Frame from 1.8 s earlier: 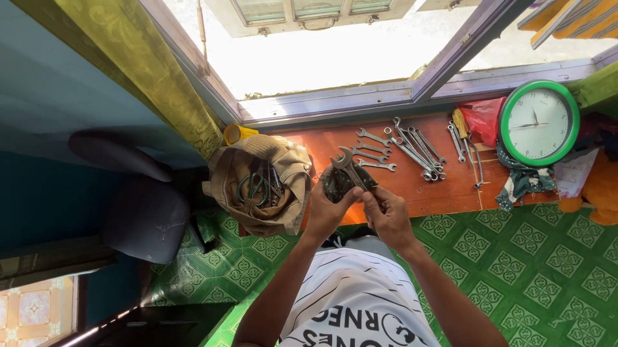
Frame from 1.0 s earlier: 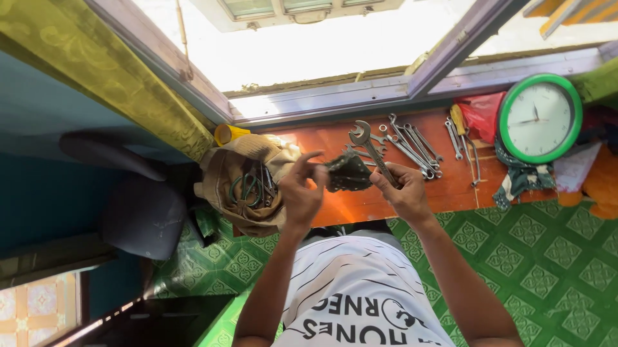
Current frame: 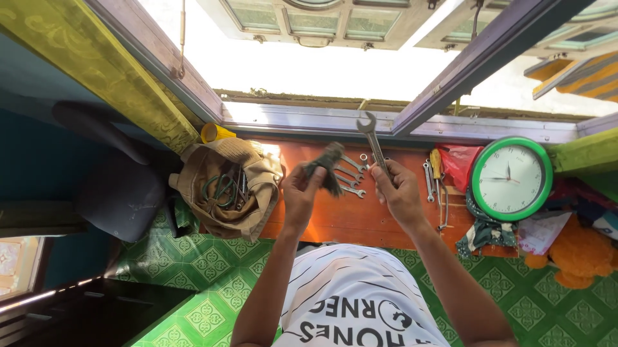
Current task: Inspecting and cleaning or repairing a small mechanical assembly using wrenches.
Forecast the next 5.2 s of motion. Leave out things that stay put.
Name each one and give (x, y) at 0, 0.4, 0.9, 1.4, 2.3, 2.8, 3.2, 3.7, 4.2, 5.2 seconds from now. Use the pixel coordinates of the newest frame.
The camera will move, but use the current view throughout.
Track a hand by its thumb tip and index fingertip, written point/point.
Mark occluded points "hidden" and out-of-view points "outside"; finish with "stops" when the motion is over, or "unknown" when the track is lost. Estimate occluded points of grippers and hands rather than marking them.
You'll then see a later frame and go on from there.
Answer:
large open-end wrench: (379, 154) (344, 174) (311, 194) (299, 206) (333, 201) (307, 206) (295, 205) (291, 206) (305, 206) (309, 207)
dark green dotted rag: (326, 167) (325, 157) (296, 178) (282, 185) (317, 182) (291, 173) (282, 175) (269, 181) (293, 185) (297, 175)
left hand: (320, 171)/(322, 168) (291, 167)/(318, 168) (297, 183)/(288, 156) (283, 186)/(291, 184) (319, 187)/(337, 190) (288, 178)/(306, 174) (283, 189)/(274, 179) (270, 191)/(247, 171) (287, 187)/(292, 178) (293, 182)/(296, 175)
right hand: (375, 169)/(370, 176) (349, 183)/(340, 191) (316, 203)/(309, 207) (301, 218)/(296, 222) (326, 209)/(323, 210) (307, 214)/(303, 213) (294, 216)/(292, 211) (290, 218)/(289, 211) (302, 214)/(300, 207) (319, 215)/(310, 227)

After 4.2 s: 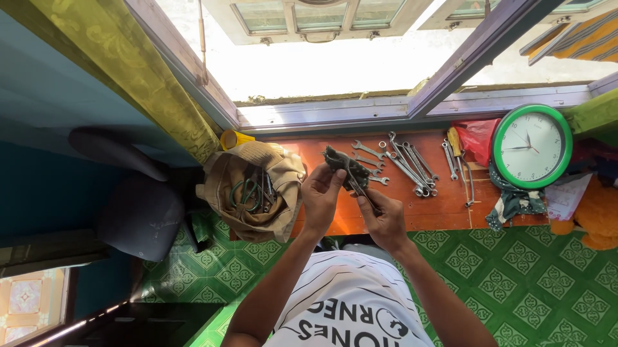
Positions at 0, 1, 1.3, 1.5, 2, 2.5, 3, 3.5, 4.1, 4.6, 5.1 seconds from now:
large open-end wrench: (359, 190) (360, 191) (370, 182) (370, 182) (370, 181) (361, 188) (358, 198) (354, 186) (350, 184) (343, 194) (348, 197)
dark green dotted rag: (348, 171) (347, 161) (356, 166) (346, 159) (358, 166) (353, 161) (350, 172) (356, 177) (350, 172) (346, 186) (354, 207)
left hand: (343, 173)/(344, 165) (345, 169)/(346, 162) (350, 181)/(356, 173) (316, 165)/(340, 160) (350, 170)/(357, 159) (344, 165)/(350, 154) (345, 179)/(349, 175) (355, 187)/(356, 178) (340, 178)/(343, 175) (345, 194)/(346, 187) (354, 205)/(358, 204)
right hand: (359, 197)/(354, 193) (372, 198)/(364, 211) (374, 189)/(365, 193) (372, 191)/(364, 193) (370, 189)/(369, 181) (363, 196)/(356, 201) (365, 200)/(361, 216) (359, 194)/(359, 208) (356, 197)/(348, 205) (346, 208)/(343, 198) (378, 175)/(373, 171)

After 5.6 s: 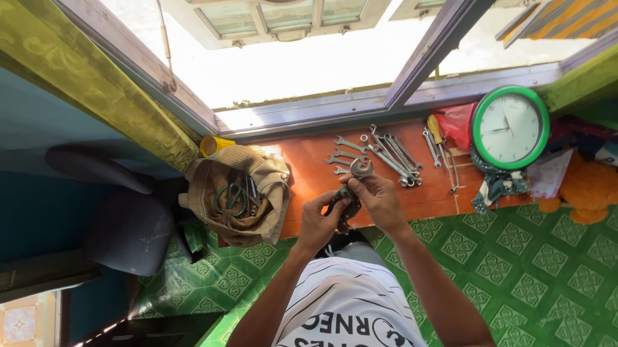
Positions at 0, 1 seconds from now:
large open-end wrench: (345, 191) (405, 160)
dark green dotted rag: (347, 206) (389, 187)
left hand: (346, 199)/(351, 201) (390, 190)/(387, 179)
right hand: (352, 182)/(343, 181) (407, 165)/(406, 156)

